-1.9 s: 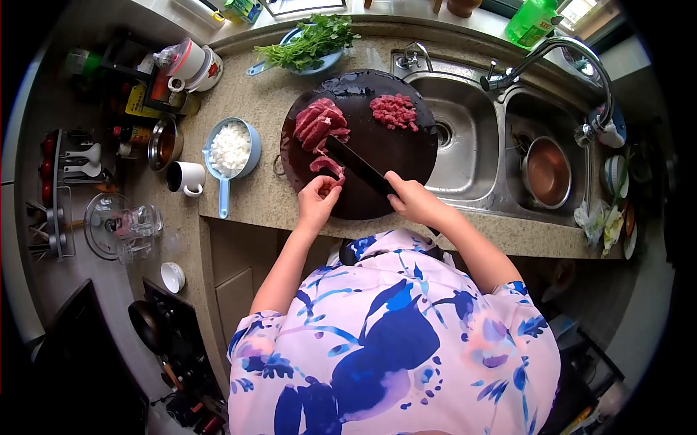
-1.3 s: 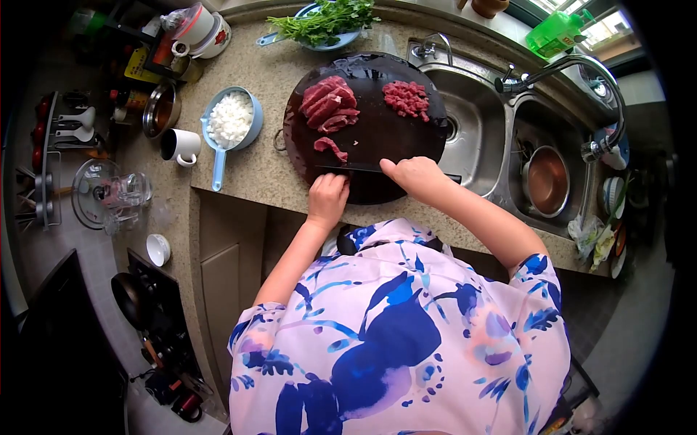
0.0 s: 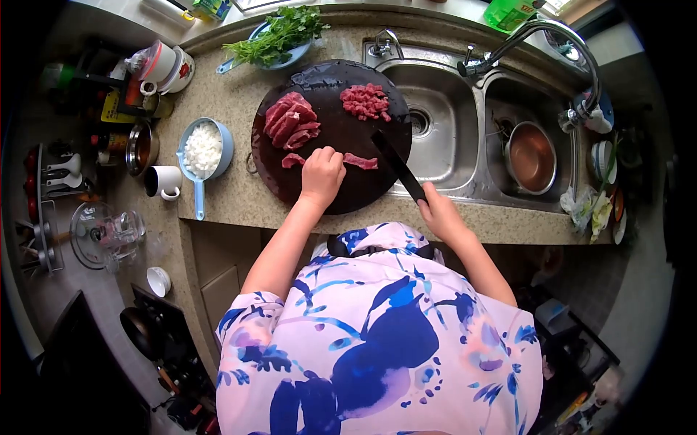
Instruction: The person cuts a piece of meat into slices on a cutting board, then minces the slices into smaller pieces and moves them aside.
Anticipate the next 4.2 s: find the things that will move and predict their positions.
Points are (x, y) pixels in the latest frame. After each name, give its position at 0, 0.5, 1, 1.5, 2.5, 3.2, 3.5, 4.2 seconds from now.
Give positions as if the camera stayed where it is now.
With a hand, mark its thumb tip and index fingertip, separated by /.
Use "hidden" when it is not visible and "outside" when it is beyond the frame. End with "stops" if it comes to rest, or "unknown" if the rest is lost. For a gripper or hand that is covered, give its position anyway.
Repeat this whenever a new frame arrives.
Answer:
black kitchen knife: (399, 167) (395, 168) (396, 165) (381, 167) (371, 165) (372, 162) (369, 161) (352, 161)
strip of raw red meat: (355, 161) (352, 161) (351, 155) (350, 155) (350, 149) stops
left hand: (339, 165)/(340, 159) (341, 167)/(340, 156) (366, 178)/(371, 164) (353, 180)/(353, 164) stops
right hand: (420, 202)/(426, 193) (419, 201)/(425, 192) (421, 198)/(425, 189) (418, 178)/(416, 173) (416, 173)/(409, 167) (415, 169)/(408, 163) (414, 168)/(406, 159) (399, 168)/(388, 157)

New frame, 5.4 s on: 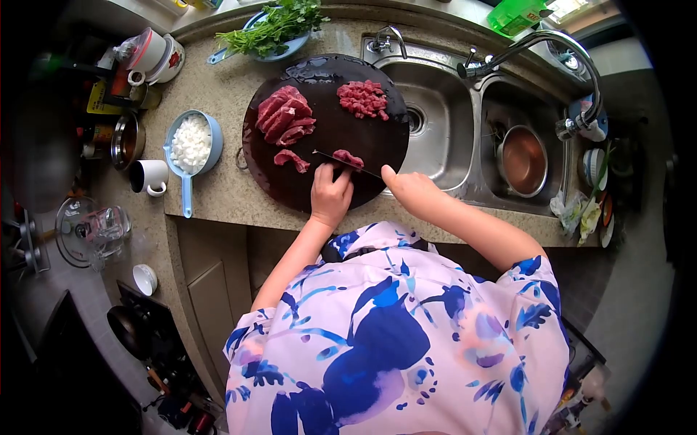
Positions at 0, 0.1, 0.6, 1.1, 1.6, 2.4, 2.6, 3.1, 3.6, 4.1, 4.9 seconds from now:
black kitchen knife: (355, 167) (376, 175) (392, 172) (408, 166) (405, 170) (376, 176) (377, 169) (368, 179) (349, 179) (346, 181) (328, 191)
strip of raw red meat: (347, 159) (346, 158) (351, 158) (372, 147) (360, 148) stops
strip of raw red meat: (292, 158) (292, 158) (292, 158) (292, 158) (292, 158) (296, 161) (314, 172) (314, 186) stops
left hand: (346, 181)/(350, 165) (345, 180)/(351, 164) (341, 168)/(338, 157) (374, 147)/(369, 146) (353, 162)/(342, 155) (285, 164)/(280, 158) (314, 175)/(312, 171) (292, 182)/(286, 178) (326, 194)/(326, 188) (318, 202)/(318, 193) (310, 201)/(310, 190)
right hand: (397, 188)/(393, 178) (414, 194)/(410, 184) (421, 203)/(424, 192) (425, 205)/(432, 193) (420, 207)/(426, 194) (404, 212)/(405, 197) (403, 207)/(405, 193) (399, 214)/(400, 199) (386, 211)/(381, 195) (385, 204)/(379, 193) (376, 207)/(366, 196)

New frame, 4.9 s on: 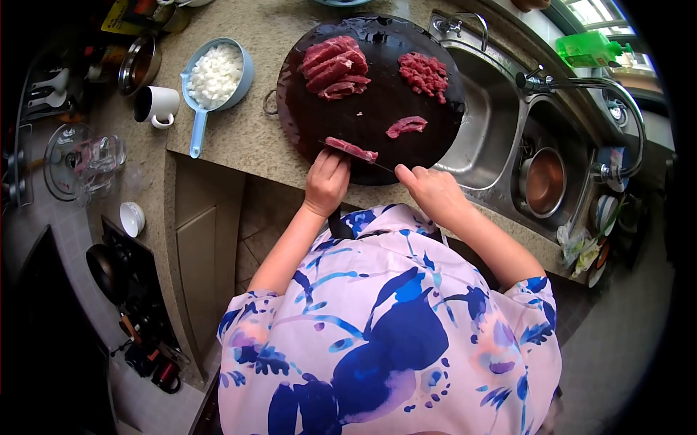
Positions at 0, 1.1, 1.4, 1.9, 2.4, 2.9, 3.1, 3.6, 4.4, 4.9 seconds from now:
black kitchen knife: (368, 161) (354, 159) (353, 159) (341, 151) (355, 158) (402, 177) (407, 167) (366, 163) (332, 140) (430, 147)
left hand: (344, 166)/(348, 155) (345, 166)/(347, 153) (346, 166)/(348, 154) (346, 164)/(347, 152) (344, 164)/(346, 153) (338, 156)/(337, 146) (335, 162)/(338, 155) (327, 162)/(330, 155) (335, 164)/(336, 154) (347, 148)/(346, 142)
right hand: (415, 191)/(409, 177) (407, 188)/(399, 172) (402, 190)/(397, 176) (387, 179)/(382, 166) (400, 188)/(397, 176) (438, 209)/(437, 199) (438, 208)/(439, 198) (414, 187)/(412, 180) (376, 170)/(370, 157) (438, 193)/(447, 184)

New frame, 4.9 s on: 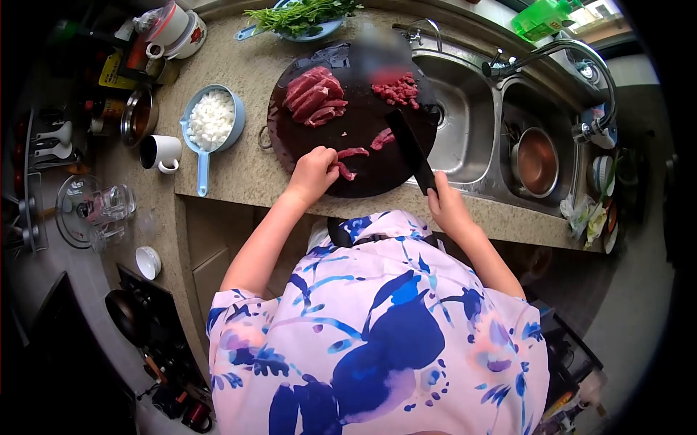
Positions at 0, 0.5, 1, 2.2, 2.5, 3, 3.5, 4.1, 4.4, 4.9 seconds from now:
black kitchen knife: (411, 150) (450, 156) (440, 160) (443, 157) (439, 156) (438, 154) (433, 160) stops
strip of raw red meat: (384, 137) (384, 137) (389, 142) (404, 138) (402, 139) (386, 142) (388, 139) (388, 137) (385, 137) (384, 126)
strip of raw red meat: (346, 160) (402, 138) (392, 138) hidden hidden hidden hidden hidden hidden hidden
left hand: (337, 167)/(335, 161) (410, 147)/(406, 139) (383, 164)/(382, 157) (413, 142)/(412, 135) (410, 140)/(410, 136) (394, 144)/(397, 140) (400, 129)/(403, 127) (399, 140)/(399, 127) (394, 144)/(392, 126) (393, 131)/(392, 126)
right hand: (428, 191)/(433, 180) (456, 198)/(462, 191) (449, 200)/(455, 192) (450, 195)/(456, 187) (448, 194)/(455, 187) (448, 194)/(455, 186) (444, 196)/(450, 187) stops

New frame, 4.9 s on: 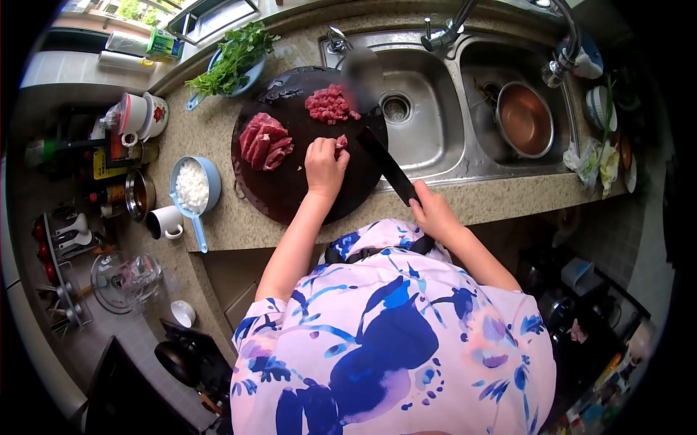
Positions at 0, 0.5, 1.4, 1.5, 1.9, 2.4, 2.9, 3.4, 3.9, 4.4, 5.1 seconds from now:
black kitchen knife: (388, 166) (384, 164) (365, 149) (366, 148) (360, 143) (348, 141) (352, 137) (329, 135) (359, 142) (320, 139) (354, 142)
right hand: (411, 201)/(414, 189) (410, 199)/(414, 188) (414, 172)/(406, 163) (416, 168)/(407, 160) (408, 160)/(404, 153) (394, 157)/(391, 149) (403, 149)/(397, 141) (378, 150)/(373, 142) (410, 161)/(404, 154) (370, 158)/(364, 149) (405, 164)/(400, 156)

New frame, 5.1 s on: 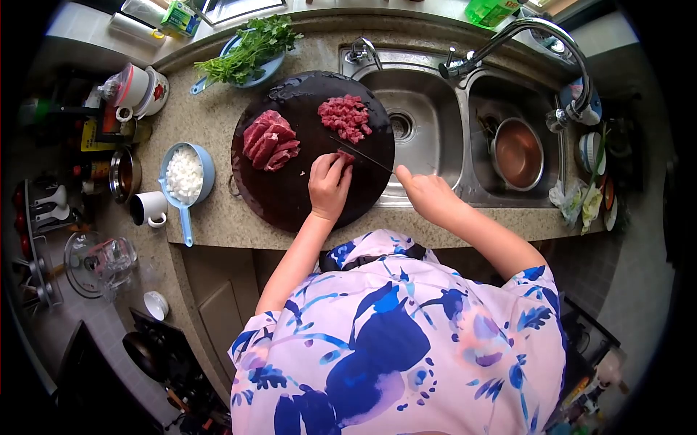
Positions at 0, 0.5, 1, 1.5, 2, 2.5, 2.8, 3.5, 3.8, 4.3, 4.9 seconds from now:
black kitchen knife: (366, 157) (338, 155) (359, 139) (363, 175) (346, 170) (361, 166) (346, 168) (363, 165) (363, 179) (330, 169) (356, 176)
strip of raw red meat: (345, 157) (344, 154) (344, 158) (344, 162) (343, 162) (341, 161) (340, 160) (341, 169) (341, 167) (342, 168) (339, 174)
left hand: (347, 165)/(345, 159) (346, 169)/(346, 163) (347, 169)/(346, 163) (344, 172)/(343, 167) (343, 175)/(342, 172) (345, 173)/(344, 168) (345, 176)/(344, 171) (344, 179)/(338, 166) (341, 178)/(341, 172) (341, 180)/(340, 177) (337, 182)/(335, 176)
right hand: (412, 186)/(408, 178) (380, 182)/(377, 173) (397, 172)/(393, 163) (405, 201)/(404, 192) (391, 195)/(384, 185) (407, 195)/(399, 183) (392, 191)/(388, 183) (407, 193)/(401, 183) (408, 206)/(402, 194) (372, 192)/(371, 185) (400, 202)/(395, 192)

